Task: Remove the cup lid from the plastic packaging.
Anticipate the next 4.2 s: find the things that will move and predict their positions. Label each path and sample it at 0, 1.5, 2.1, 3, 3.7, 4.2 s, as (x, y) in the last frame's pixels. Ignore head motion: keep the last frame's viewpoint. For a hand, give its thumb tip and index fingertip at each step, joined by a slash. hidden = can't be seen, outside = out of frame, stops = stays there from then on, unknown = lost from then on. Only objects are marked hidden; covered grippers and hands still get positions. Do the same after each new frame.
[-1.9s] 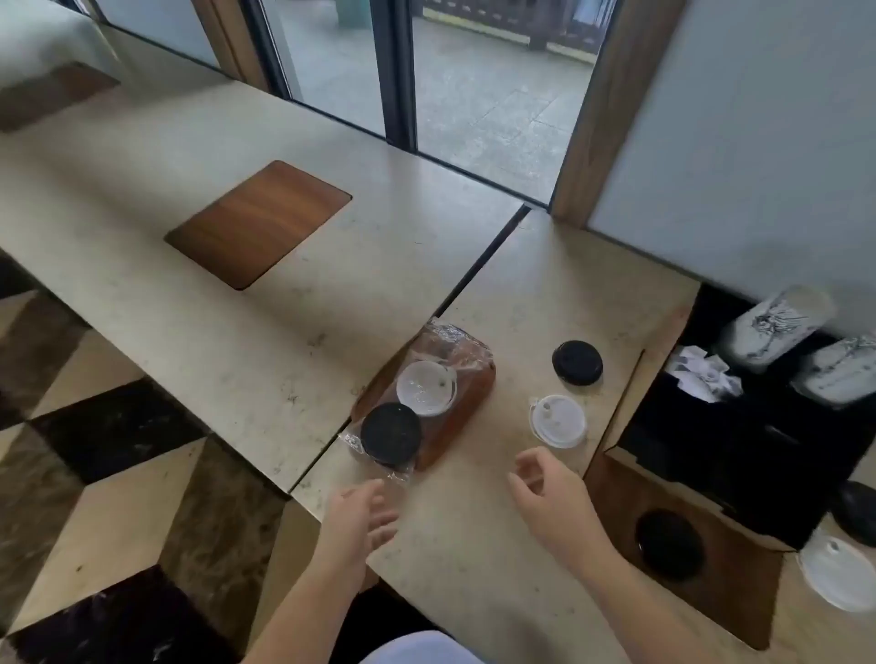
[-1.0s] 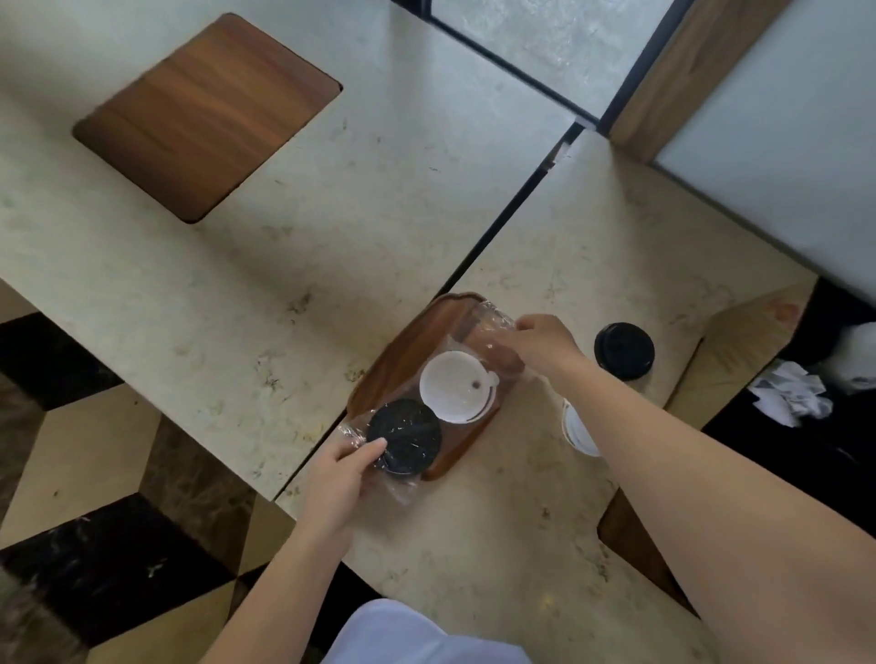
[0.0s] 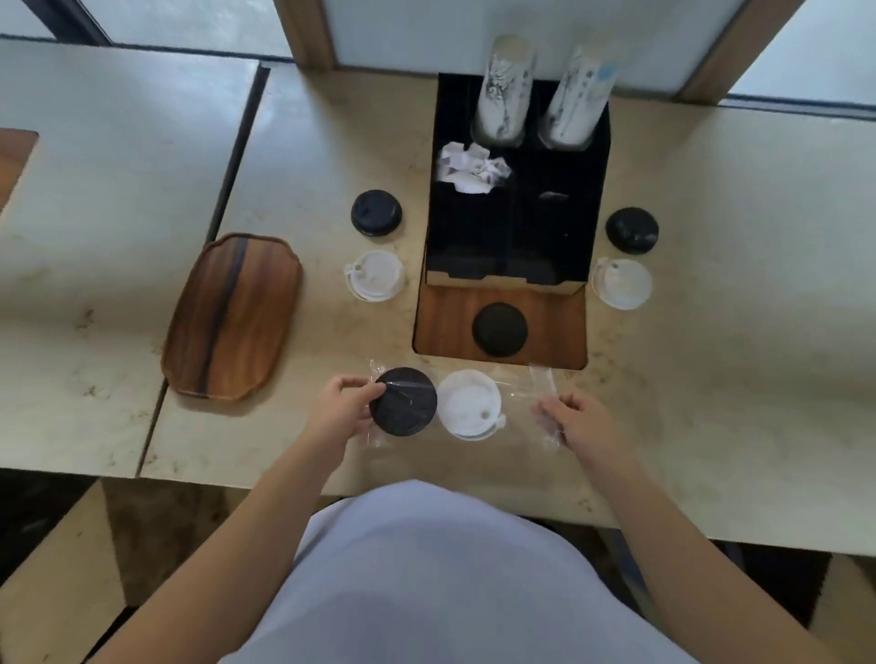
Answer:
clear plastic bag: (463, 405) (508, 406) (509, 407) (502, 410) (494, 414) (484, 406)
white cup lid: (469, 404) (493, 410) (491, 410) (482, 410) (479, 415) (509, 408)
black cup lid: (402, 401) (413, 401) (413, 401) (423, 405) stops
left hand: (383, 388)/(371, 387) (487, 442)/(496, 380) (488, 442)/(494, 386) (419, 437)/(431, 366) (417, 431)/(430, 366) (423, 427)/(432, 365)
right hand: (540, 397)/(542, 415) (597, 417)/(597, 421) (580, 409)/(573, 374) (516, 419)/(511, 406) (498, 440)/(500, 402) (530, 394)/(530, 403)

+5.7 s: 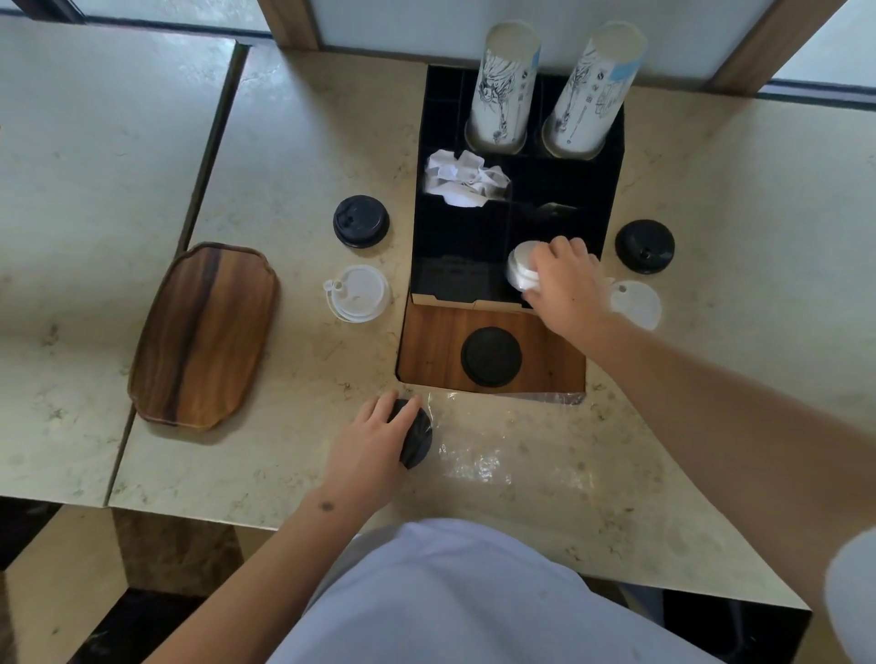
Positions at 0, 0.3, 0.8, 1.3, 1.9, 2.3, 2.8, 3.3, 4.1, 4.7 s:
clear plastic bag: (486, 441) (486, 438) (487, 439) (483, 441) (519, 455) (521, 456) (511, 449) (508, 452) (462, 431) (436, 405)
black cup lid: (408, 433) (409, 431) (409, 431) (408, 434) (440, 456) (448, 453) (450, 437) (449, 439) (502, 431) (541, 287)
left hand: (399, 461)/(413, 397) (398, 462)/(414, 397) (401, 460)/(414, 394) (410, 467)/(415, 396) (441, 493)/(450, 415) (450, 491)/(455, 409) (425, 414)/(409, 384) (407, 426)/(409, 429) (357, 422)/(351, 424) (336, 437)/(331, 434)
right hand: (534, 297)/(543, 267) (538, 285)/(537, 283) (596, 363)/(595, 380) (550, 443)/(540, 435) (497, 460)/(486, 447) (474, 447)/(466, 443) (474, 431)/(468, 437) (480, 433)/(472, 443) (540, 433)/(528, 432) (569, 295)/(566, 299)

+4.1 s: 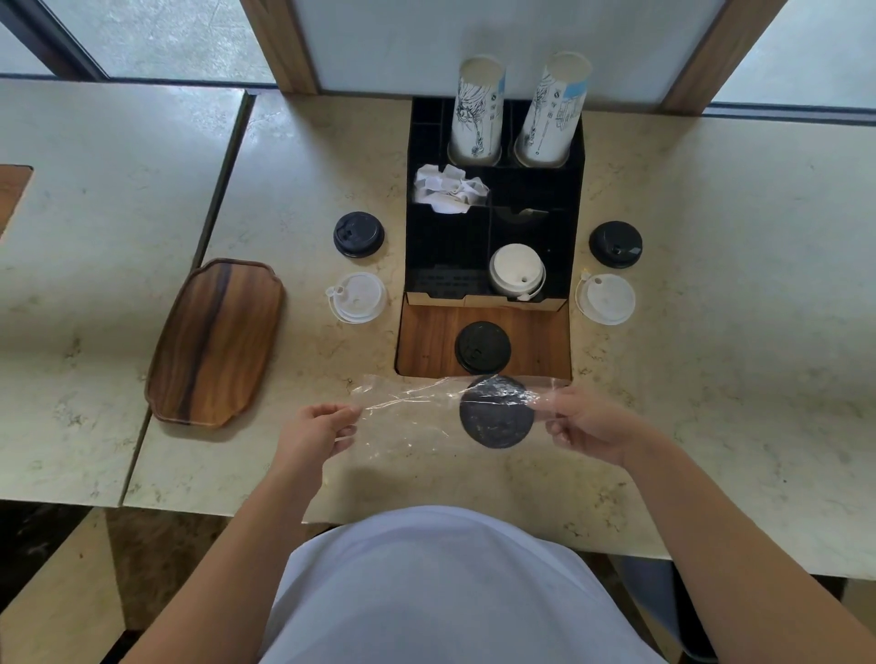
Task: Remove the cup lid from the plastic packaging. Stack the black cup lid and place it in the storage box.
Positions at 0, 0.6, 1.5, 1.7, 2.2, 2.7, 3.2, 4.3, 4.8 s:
clear plastic bag: (458, 415) (434, 395) (468, 418) (469, 421) (464, 418) (449, 426) (391, 423) (294, 415) (255, 414)
black cup lid: (495, 411) (521, 274) (433, 265) (435, 267) (447, 264) stops
left hand: (360, 409)/(354, 413) (340, 426)/(336, 425) (374, 408)/(363, 416) (373, 413)/(363, 419) (370, 409)/(361, 414) (361, 418)/(349, 424) (298, 445)/(284, 439) (234, 492)/(238, 494) (285, 382)/(270, 364)
right hand: (530, 408)/(520, 410) (545, 277)/(543, 283) (423, 275)/(438, 239) (433, 283)/(439, 250) (484, 324)/(493, 321) (513, 404)/(546, 407) (468, 397)/(472, 402) (315, 326)/(316, 329) (407, 358)/(411, 350)

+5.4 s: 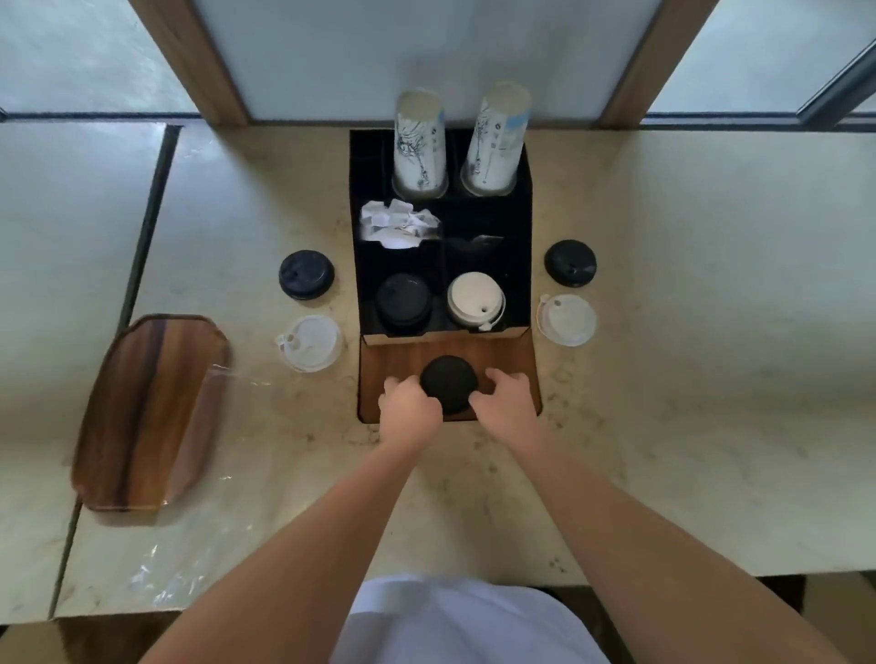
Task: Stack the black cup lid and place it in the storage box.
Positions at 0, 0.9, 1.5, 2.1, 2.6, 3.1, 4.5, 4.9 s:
black cup lid: (449, 383) (453, 376) (472, 393) (506, 353) (516, 327) (501, 323) (351, 395) (270, 363)
black cup lid: (571, 263) (571, 263) (571, 263) (571, 263) (568, 263) (581, 243) (354, 388) (278, 358)
left hand: (417, 403)/(412, 381) (424, 378)/(422, 381) (459, 358)/(490, 362) (485, 317)/(518, 317) (498, 290)/(524, 292) (482, 287)/(511, 288) (314, 353)/(355, 336) (254, 319)/(287, 315)
right hand: (474, 391)/(488, 370) (469, 372)/(479, 361) (499, 390)/(494, 372) (573, 298)/(588, 284) (561, 282)/(587, 241) (564, 255)/(610, 224) (333, 428)/(348, 343) (247, 390)/(257, 326)

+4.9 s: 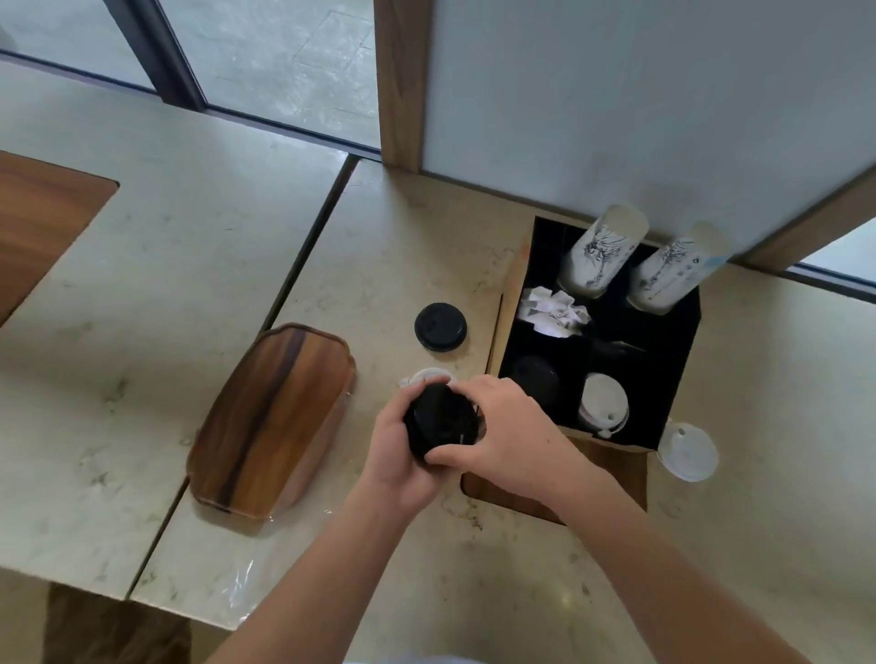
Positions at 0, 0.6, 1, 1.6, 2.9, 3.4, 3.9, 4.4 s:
black cup lid: (439, 427) (405, 394) (428, 418) (511, 501) (586, 423) (600, 462) (597, 471) (568, 416)
black cup lid: (442, 422) (403, 384) (428, 411) (519, 501) (595, 419) (614, 459) (609, 467) (575, 411)
black cup lid: (441, 326) (434, 325) (436, 346) (516, 492) (592, 420) (609, 461) (604, 468) (571, 411)
left hand: (437, 381)/(455, 380) (385, 360)/(419, 350) (417, 374)/(460, 379) (509, 440)/(546, 457) (544, 387)/(567, 359) (519, 406)/(546, 364) (555, 409)/(534, 339) (521, 431)/(510, 421)
right hand: (424, 454)/(435, 387) (424, 338)/(445, 308) (447, 380)/(426, 294) (540, 514)/(468, 437) (568, 450)/(595, 394) (585, 488)/(598, 433) (582, 496)/(596, 440) (554, 441)/(582, 382)

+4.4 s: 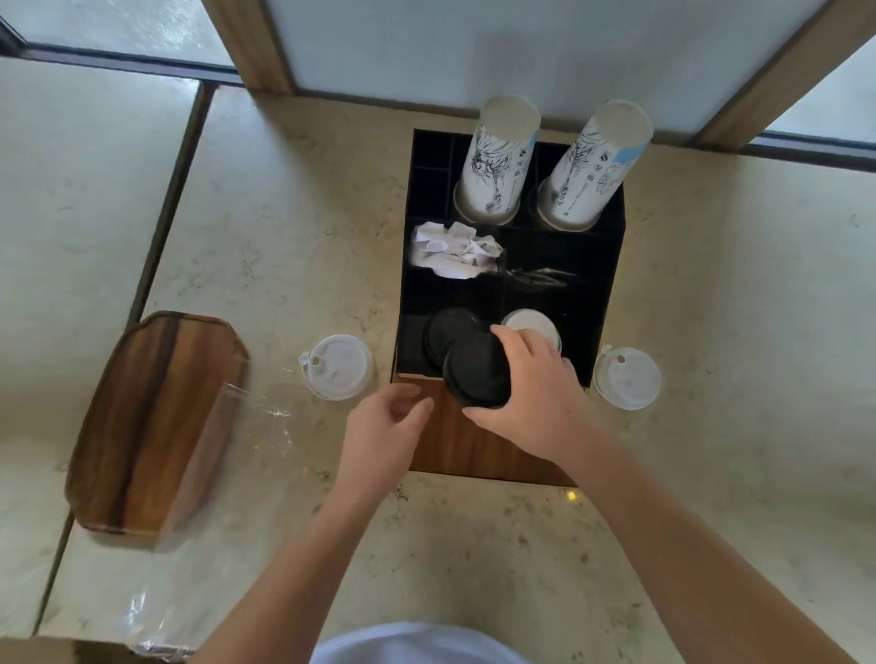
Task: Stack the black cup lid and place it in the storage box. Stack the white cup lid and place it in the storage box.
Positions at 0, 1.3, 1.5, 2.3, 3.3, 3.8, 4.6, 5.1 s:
black cup lid: (478, 372) (454, 327) (452, 334) (447, 330) hidden hidden hidden hidden
black cup lid: (479, 370) (454, 324) (452, 332) (447, 328) hidden hidden hidden hidden
black cup lid: (480, 367) (454, 322) (453, 329) (447, 325) (452, 335) stops
white cup lid: (337, 366) (337, 366) (337, 366) (337, 366) (334, 367) (400, 430) (521, 435) (515, 439)
white cup lid: (628, 378) (628, 378) (628, 378) (628, 378) (628, 378) (628, 378) (623, 373) (581, 439)
left hand: (426, 398)/(418, 386) (438, 307)/(434, 310) (435, 321)/(431, 327) (443, 360)/(422, 329) (328, 438)/(336, 442) (377, 385)/(417, 386) (532, 393)/(550, 402) (512, 387)/(539, 400)
right hand: (463, 405)/(493, 330) (441, 357)/(475, 308) (443, 362)/(473, 301) (457, 355)/(463, 291) (340, 379)/(332, 343) (360, 445)/(421, 410) (604, 392)/(655, 355) (580, 457)/(603, 402)

